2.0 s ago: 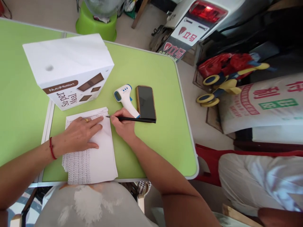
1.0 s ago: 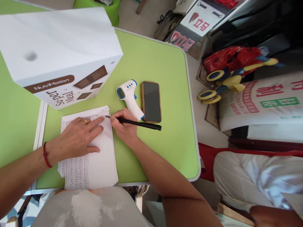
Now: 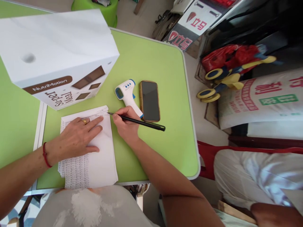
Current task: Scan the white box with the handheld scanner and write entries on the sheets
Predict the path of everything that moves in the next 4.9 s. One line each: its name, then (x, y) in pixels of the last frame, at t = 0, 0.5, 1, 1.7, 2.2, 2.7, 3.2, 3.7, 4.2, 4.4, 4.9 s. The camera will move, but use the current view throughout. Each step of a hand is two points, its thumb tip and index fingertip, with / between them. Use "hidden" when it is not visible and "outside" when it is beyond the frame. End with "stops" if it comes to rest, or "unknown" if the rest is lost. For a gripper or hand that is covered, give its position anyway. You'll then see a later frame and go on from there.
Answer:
black pen: (137, 121) (136, 120) (135, 121) (138, 119) (134, 117) stops

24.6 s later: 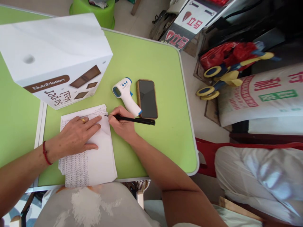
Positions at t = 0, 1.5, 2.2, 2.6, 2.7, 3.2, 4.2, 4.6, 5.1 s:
black pen: (130, 119) (128, 119) (128, 119) (133, 118) (133, 118) (131, 118) (132, 118) (137, 117) (140, 121)
left hand: (95, 144)/(96, 130) (95, 144)/(96, 130) (95, 144)/(96, 130) (95, 144)/(96, 129) (95, 144)/(96, 129) (95, 144)/(96, 129) (95, 144)/(96, 130) (93, 143)/(98, 125) (95, 144)/(88, 140)
right hand: (111, 116)/(114, 120) (109, 116)/(111, 119) (109, 117)/(111, 120) (113, 114)/(114, 118) (113, 114)/(114, 118) (112, 114)/(113, 119) (112, 113)/(114, 118) (121, 106)/(117, 105) (124, 109)/(119, 106)

